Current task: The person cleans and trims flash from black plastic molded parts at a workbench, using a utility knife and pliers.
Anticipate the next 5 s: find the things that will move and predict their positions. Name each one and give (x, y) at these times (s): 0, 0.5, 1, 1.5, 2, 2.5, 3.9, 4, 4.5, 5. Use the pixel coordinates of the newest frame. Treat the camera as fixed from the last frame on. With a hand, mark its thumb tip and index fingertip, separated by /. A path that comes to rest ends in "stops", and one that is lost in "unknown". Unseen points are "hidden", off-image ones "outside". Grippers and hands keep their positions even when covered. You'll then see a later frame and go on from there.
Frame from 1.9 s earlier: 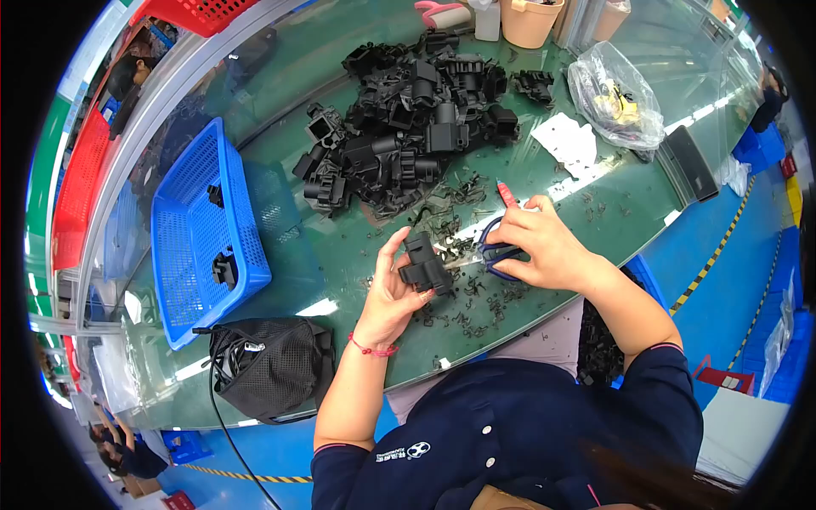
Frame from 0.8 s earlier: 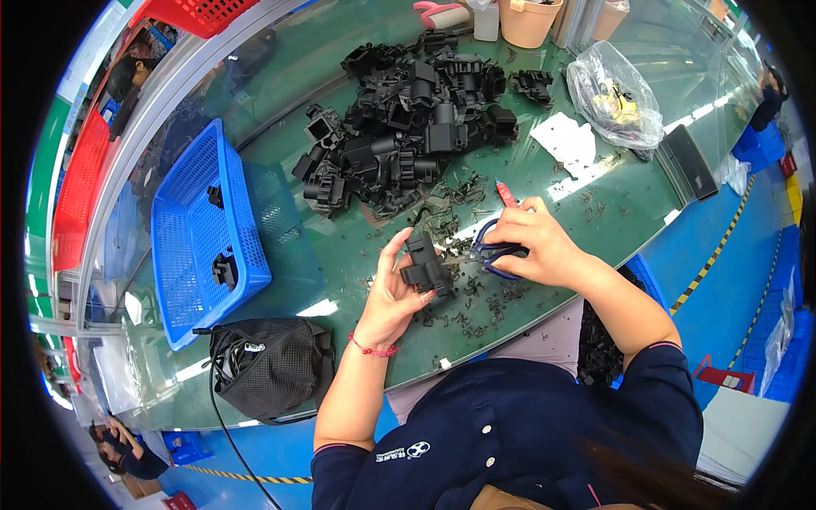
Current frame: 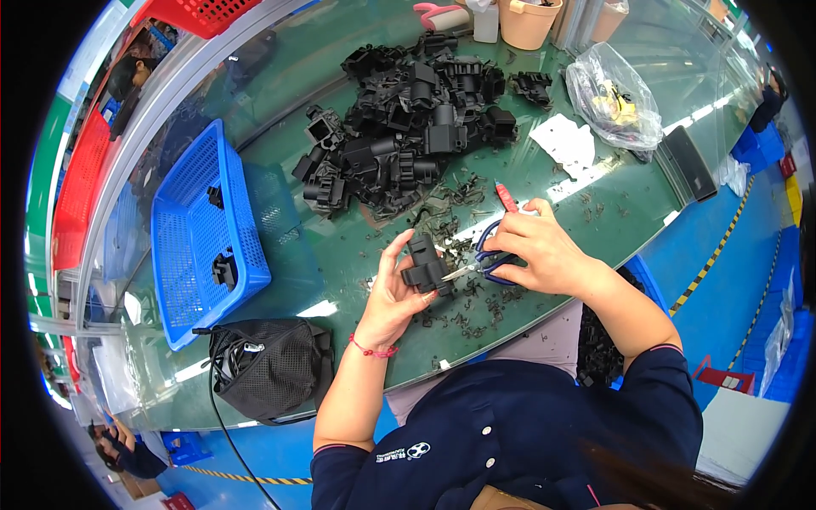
black plastic molded housing: (426, 266) (427, 267) (424, 266) (410, 271) (408, 262) (408, 262) (410, 265) (413, 267) (406, 258) (407, 259)
blue-handled scissors: (486, 259) (480, 262) (488, 255) (570, 196) (579, 198) (589, 200) stops
left hand: (437, 296)/(407, 229) (437, 297)/(410, 231) (436, 295)/(408, 229) (392, 267)/(412, 243) (377, 257)/(413, 256) (380, 262)/(414, 253) (435, 275)/(410, 242) (436, 276)/(415, 246) (419, 269)/(401, 240) (426, 269)/(392, 240)
right hand: (499, 274)/(491, 250) (494, 276)/(486, 253) (498, 270)/(491, 249) (573, 207)/(576, 190) (552, 209)/(558, 199) (436, 278)/(424, 266) (429, 260)/(436, 254) (428, 255)/(438, 253) (438, 250)/(436, 246) (440, 255)/(439, 252)

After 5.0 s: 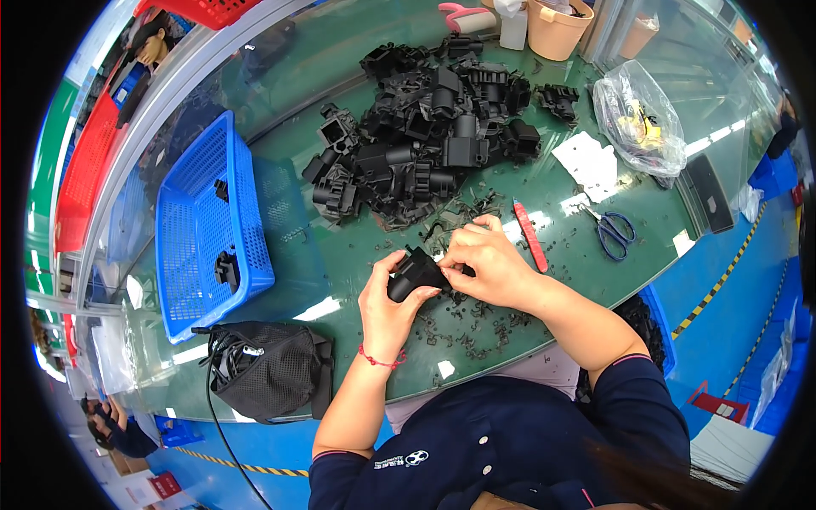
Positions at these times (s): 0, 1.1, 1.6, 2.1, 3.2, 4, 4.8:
left hand: (434, 286)/(402, 254) (402, 274)/(429, 250) (417, 272)/(419, 247) (420, 275)/(405, 249) (418, 272)/(403, 251) (421, 275)/(392, 239) (429, 279)/(404, 248)
right hand: (450, 273)/(449, 270) (439, 284)/(433, 276) (441, 274)/(439, 270) (448, 264)/(450, 263) (451, 252)/(452, 249) (435, 280)/(438, 272) (438, 268)/(438, 259)

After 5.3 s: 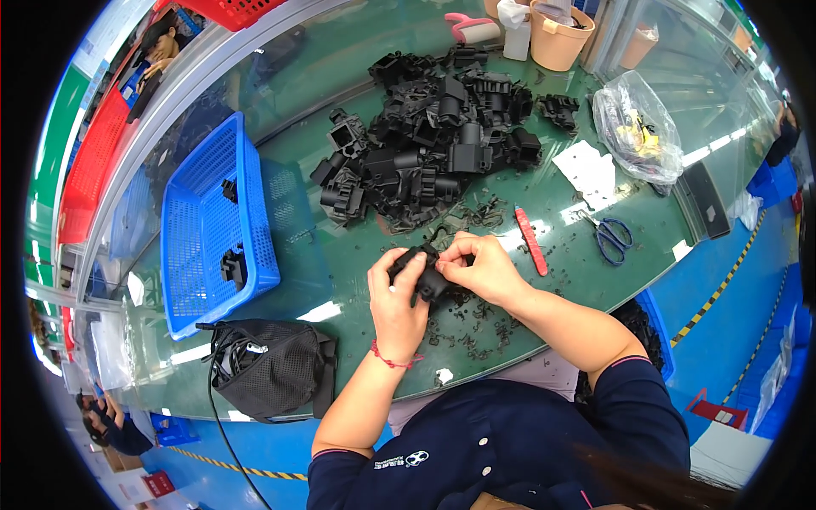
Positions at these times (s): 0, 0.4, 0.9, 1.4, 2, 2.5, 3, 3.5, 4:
black plastic molded housing: (422, 273) (412, 264) (418, 265) (420, 264) (427, 269) (410, 269) (407, 265) (419, 264) (423, 264)
left hand: (418, 290)/(422, 254) (422, 287)/(402, 245) (435, 285)/(411, 246) (427, 281)/(405, 245) (451, 294)/(419, 255) (367, 260)/(404, 244) (371, 259)/(404, 246) (391, 269)/(407, 243) (438, 289)/(411, 250)
right hand: (440, 268)/(440, 265) (440, 264)/(443, 262) (443, 267)/(442, 260) (450, 255)/(451, 250) (445, 265)/(443, 261) (458, 240)/(456, 235) (448, 256)/(457, 256) (443, 266)/(439, 258) (446, 263)/(444, 258)

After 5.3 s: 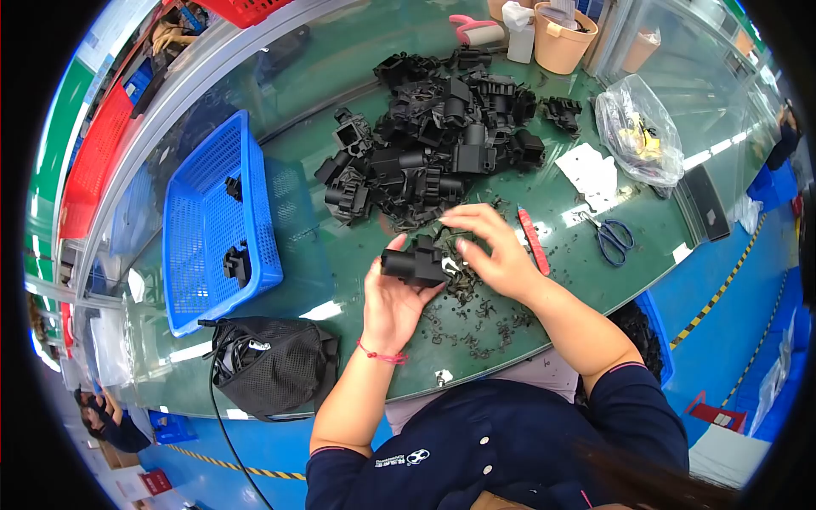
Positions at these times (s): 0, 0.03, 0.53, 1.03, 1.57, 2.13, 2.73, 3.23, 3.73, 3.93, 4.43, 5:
black plastic molded housing: (416, 263) (413, 263) (431, 259) (440, 266) (438, 271) (448, 283) (448, 284) (446, 279) (214, 245) (204, 256) stops
black plastic molded housing: (348, 199) (348, 199) (348, 199) (348, 199) (348, 199) (348, 199) (348, 199) (348, 199) (348, 199) (348, 199) (352, 238) (365, 314)
black plastic molded housing: hidden hidden hidden hidden hidden hidden hidden hidden hidden hidden (340, 200) (368, 245)
left hand: (382, 259)/(407, 237) (377, 257)/(413, 239) (388, 265)/(385, 236) (429, 291)/(407, 236) (427, 291)/(411, 242) (439, 300)/(425, 277) (460, 309)/(437, 257) (455, 304)/(433, 257) (197, 267)/(231, 222) (289, 211)/(292, 191) (366, 252)/(334, 226) (379, 327)/(356, 300)
right hand: (459, 252)/(446, 226) (456, 259)/(437, 224) (448, 291)/(433, 224) (453, 294)/(431, 234) (456, 293)/(431, 238) (475, 282)/(434, 257) (466, 271)/(428, 256) (459, 261)/(431, 231) (519, 208)/(502, 185) (528, 211)/(514, 203) (468, 275)/(452, 250) (369, 260)/(357, 235)

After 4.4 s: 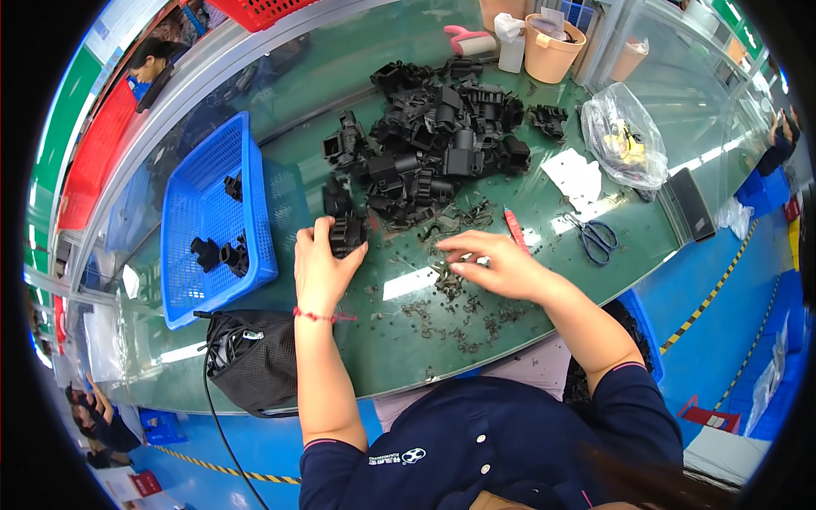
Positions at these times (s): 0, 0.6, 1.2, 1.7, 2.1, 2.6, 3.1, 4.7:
red utility knife: (516, 233) (516, 233) (516, 233) (520, 242) (521, 232) (504, 185) (495, 224) (478, 235)
black plastic molded housing: (347, 235) (359, 303) (407, 294) (422, 250) (420, 249) (420, 250) (426, 262) (433, 273)
black plastic molded housing: (337, 199) (362, 243) (364, 236) stops
left hand: (360, 249)/(330, 224) (372, 316)/(350, 291) (417, 313)/(388, 271) (427, 265)/(409, 229) (431, 272)/(390, 219) (429, 275)/(395, 224) (431, 278)/(404, 226) (443, 286)/(420, 234)
right hand: (457, 270)/(442, 246) (363, 257)/(352, 232) (353, 253)/(335, 210) (528, 236)/(540, 229) (521, 237)/(529, 227) (507, 181)/(483, 162) (458, 235)/(445, 224) (442, 259)/(435, 257)

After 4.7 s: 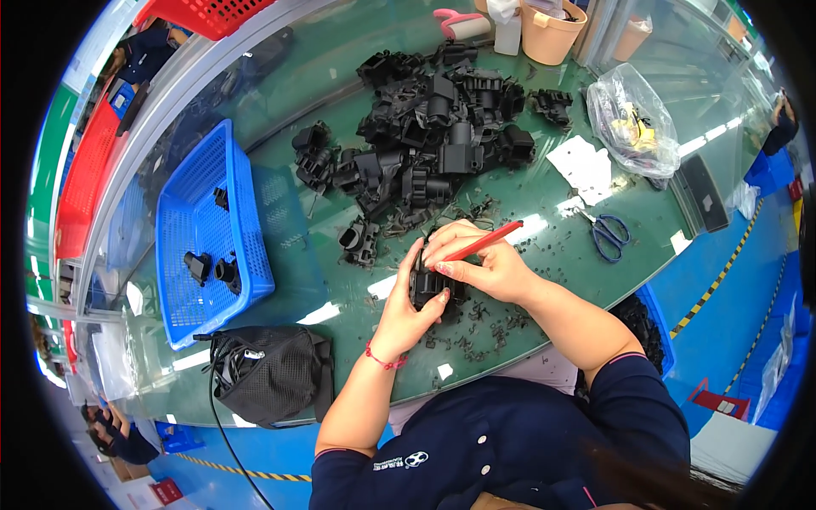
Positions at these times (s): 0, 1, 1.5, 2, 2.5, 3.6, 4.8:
red utility knife: (479, 244) (488, 251) (495, 259) (492, 263) (522, 221) (487, 260) (487, 225)
black plastic molded housing: (433, 283) (437, 297) (440, 299) (428, 274) (418, 279) (445, 293) (419, 272)
left hand: (446, 294)/(419, 239) (434, 295)/(439, 256) (425, 290)/(444, 262) (449, 309)/(427, 245) (432, 292)/(407, 237) (450, 307)/(444, 255) (436, 279)/(402, 246)
right hand: (442, 270)/(434, 268) (447, 281)/(435, 275) (446, 281)/(437, 274) (446, 256)/(443, 241) (475, 213)/(469, 205) (455, 244)/(448, 235) (454, 240)/(442, 238)

